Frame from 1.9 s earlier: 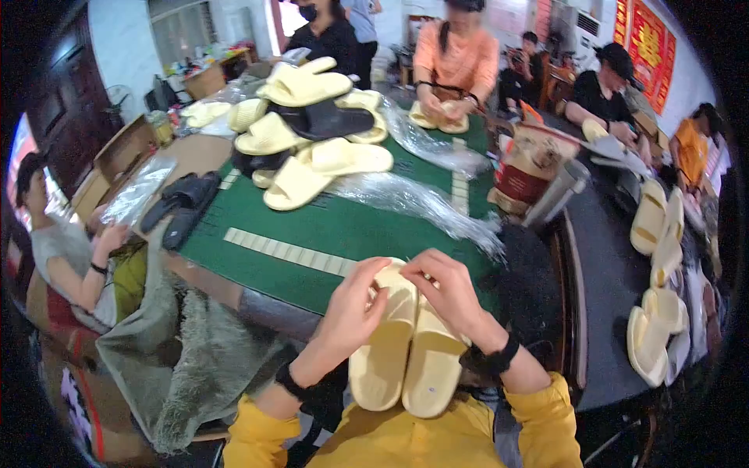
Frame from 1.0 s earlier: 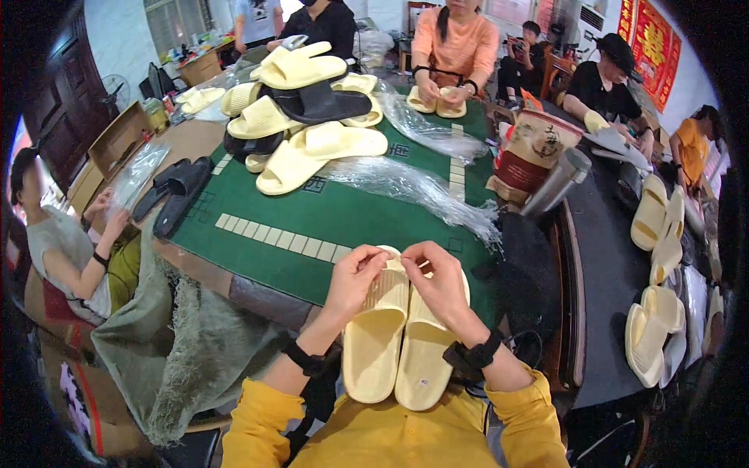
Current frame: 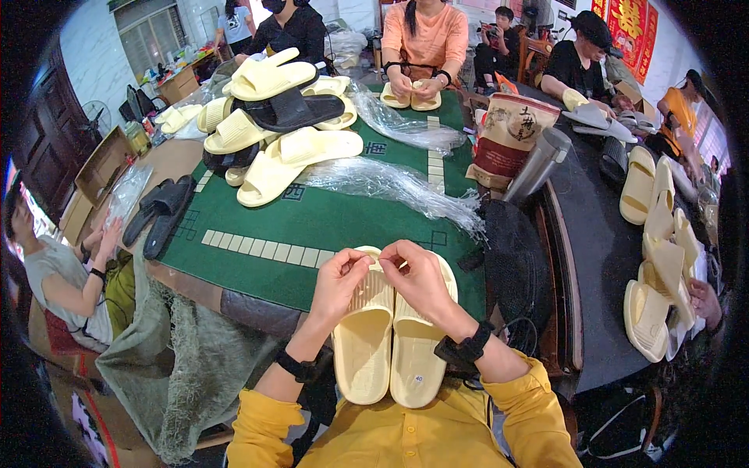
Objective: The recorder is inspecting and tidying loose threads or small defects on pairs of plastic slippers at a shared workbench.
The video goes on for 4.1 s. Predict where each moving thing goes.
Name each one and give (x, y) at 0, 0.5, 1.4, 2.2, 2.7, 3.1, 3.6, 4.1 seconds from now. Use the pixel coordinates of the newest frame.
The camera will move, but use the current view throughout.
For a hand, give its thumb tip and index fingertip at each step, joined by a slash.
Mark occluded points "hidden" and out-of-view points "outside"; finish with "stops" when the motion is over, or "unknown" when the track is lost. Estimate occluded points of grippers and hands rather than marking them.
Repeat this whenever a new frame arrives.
pair of yellow slippers: (391, 333) (391, 334) (401, 311) (191, 235) stops
yellow left-foot slipper: hidden hidden hidden hidden (538, 313) (339, 311) (334, 308) (348, 277)
yellow right-foot slipper: hidden hidden hidden hidden (514, 218) (386, 267) (391, 285) (421, 293)
left hand: (369, 260)/(372, 262) (374, 264)/(376, 267) (389, 350)/(397, 318) (187, 248)/(188, 233) (266, 276)/(265, 255) (297, 293)/(293, 268) (313, 295)/(312, 261) (389, 333)/(387, 290)
right hand: (386, 262)/(386, 257) (386, 262)/(388, 261) (638, 314)/(639, 301) (655, 270)/(668, 250) (516, 297)/(531, 239) (393, 296)/(402, 266) (411, 306)/(418, 269) (493, 249)/(490, 245)

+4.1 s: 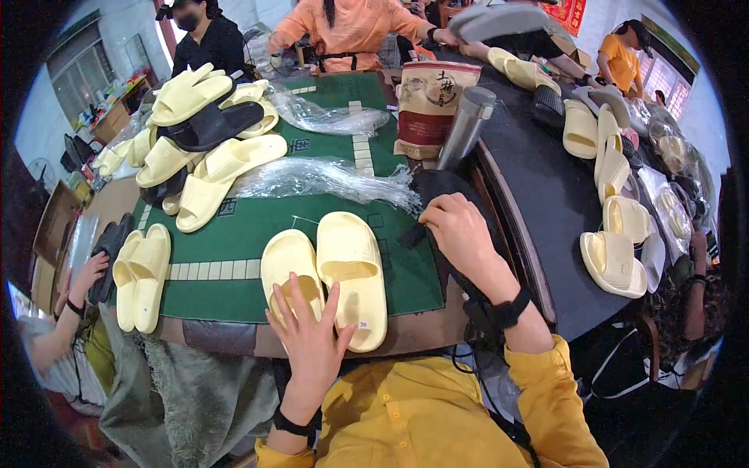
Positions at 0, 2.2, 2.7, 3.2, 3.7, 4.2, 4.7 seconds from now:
yellow left-foot slipper: (291, 281) (304, 296) stops
thin clear plastic tie: hidden (450, 189) (364, 323) (423, 292) (398, 330) (387, 336) hidden
left hand: (347, 327)/(333, 285) (333, 335)/(324, 303) (344, 335)/(347, 316) (317, 382)/(318, 372) (329, 402)/(330, 402) (337, 371)/(336, 364) (354, 317)/(315, 279)
right hand: (432, 221)/(428, 218) (495, 189)/(489, 178) (408, 336)/(391, 319) (425, 347)/(407, 326) (420, 339)/(400, 328) (399, 334)/(381, 323) (376, 299)/(358, 275)

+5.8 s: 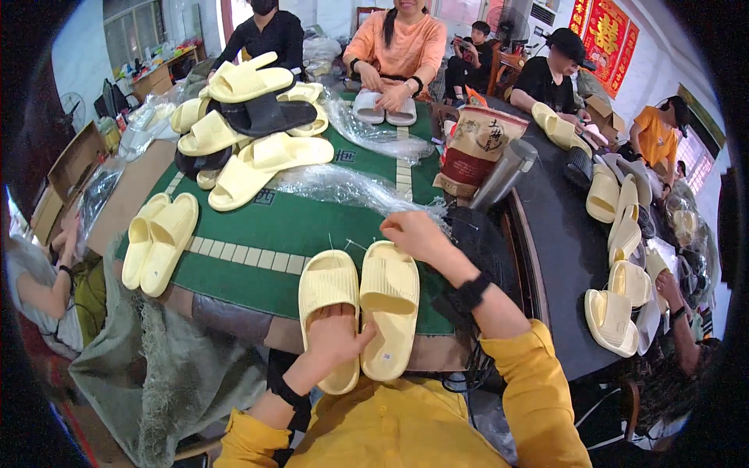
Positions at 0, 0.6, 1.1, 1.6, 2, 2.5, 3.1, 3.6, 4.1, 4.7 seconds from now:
yellow left-foot slipper: (330, 316) (331, 315) (329, 310) (330, 327) stops
thin clear plastic tie: hidden hidden (350, 241) (347, 246) (347, 246) (349, 249) (348, 250) (334, 249) stops
left hand: (374, 324)/(345, 312) (373, 326)/(348, 323) (370, 335)/(345, 315) (345, 251)/(348, 251) (342, 249)/(344, 252) (344, 250)/(346, 253) (345, 251)/(347, 254) (338, 252)/(336, 260) (328, 250)/(329, 257) (335, 252)/(336, 255)
right hand: (385, 230)/(385, 228) (341, 241)/(337, 235) (352, 229)/(352, 230) (352, 246)/(348, 244) (357, 241)/(350, 234) (356, 246)/(350, 241) (355, 247)/(351, 244) (339, 251)/(340, 248) stops

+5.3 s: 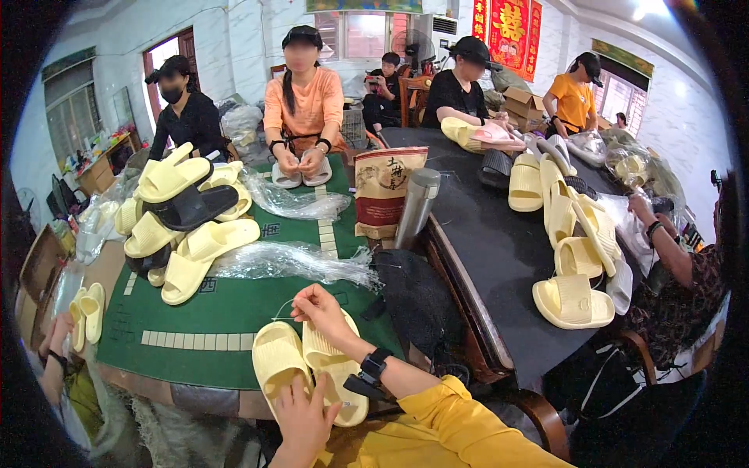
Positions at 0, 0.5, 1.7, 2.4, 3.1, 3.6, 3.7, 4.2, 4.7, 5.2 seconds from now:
yellow left-foot slipper: (282, 372) (240, 377) (118, 326) (111, 343) stops
yellow right-foot slipper: (335, 369) (290, 374) (135, 319) (133, 326) stops
yellow left-foot slipper: hidden hidden hidden (593, 209) (354, 326) (288, 354) (288, 354) (270, 361) (267, 366) (276, 370)
yellow right-foot slipper: hidden hidden hidden (593, 184) (361, 278) (353, 335) (355, 341) (344, 354) (316, 362) (328, 365)
left hand: (335, 407)/(324, 377) (275, 407)/(270, 382) (121, 347)/(117, 337) (196, 375)/(198, 366) (202, 374)/(203, 365) (204, 372)/(198, 360) (229, 370)/(216, 352) (266, 375)/(251, 345) (257, 385)/(249, 351) (292, 374)/(261, 352)
right hand: (298, 297)/(297, 300) (289, 317)/(292, 315) (625, 271)/(623, 265) (599, 207)/(604, 189) (386, 301)/(387, 274) (333, 345)/(325, 336) (361, 324)/(350, 307) (368, 341)/(351, 310) (339, 354)/(326, 323) (352, 359)/(341, 328)

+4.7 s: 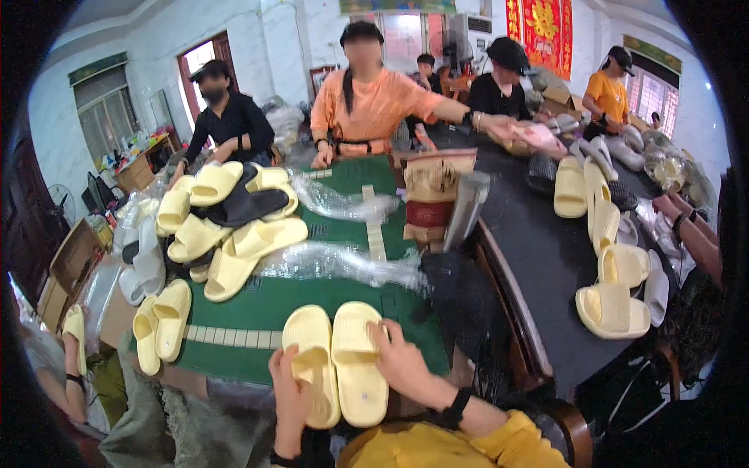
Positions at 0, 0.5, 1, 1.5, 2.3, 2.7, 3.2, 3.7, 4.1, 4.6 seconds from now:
yellow right-foot slipper: (359, 363) (372, 366) (374, 364) (374, 364) (374, 364) (374, 364) (374, 364) (373, 362) (374, 355) (376, 361)
thin clear plastic tie: hidden hidden hidden (438, 253) (393, 430) (345, 392) (326, 397) hidden hidden hidden
left hand: (297, 383)/(292, 349) (334, 373)/(305, 350) (354, 377)/(316, 347) (344, 374)/(315, 348) (402, 422)/(410, 398) (359, 421)/(364, 411) (351, 441)/(347, 430) (373, 432)/(363, 418) (372, 405)/(337, 367) (355, 375)/(333, 360)
right hand: (383, 356)/(372, 324) (396, 361)/(388, 330) (442, 282)/(440, 273) (454, 249)/(453, 249) (414, 439)/(414, 436) (573, 390)/(574, 385) (390, 405)/(375, 389) (379, 384)/(386, 353) (358, 380)/(371, 354) (389, 378)/(384, 358)

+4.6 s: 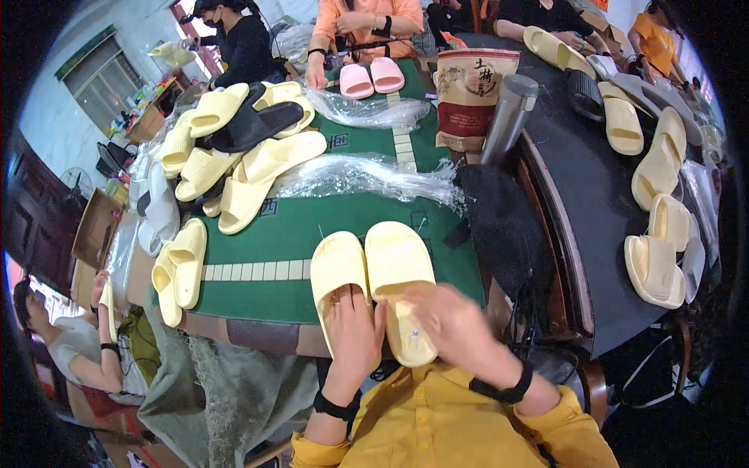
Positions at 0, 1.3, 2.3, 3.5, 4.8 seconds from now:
yellow left-foot slipper: (341, 290) (356, 306) (359, 320) stops
yellow right-foot slipper: (401, 290) (401, 290) (412, 315) (409, 314) (406, 318)
left hand: (381, 306)/(358, 289) (386, 351)/(374, 321) (342, 251)/(349, 251) (348, 257)/(353, 256) (355, 257)/(355, 258)
right hand: (417, 314)/(413, 291) (364, 210)/(360, 211) (362, 245)/(355, 234) (359, 256)/(360, 252) (365, 257)/(368, 252)

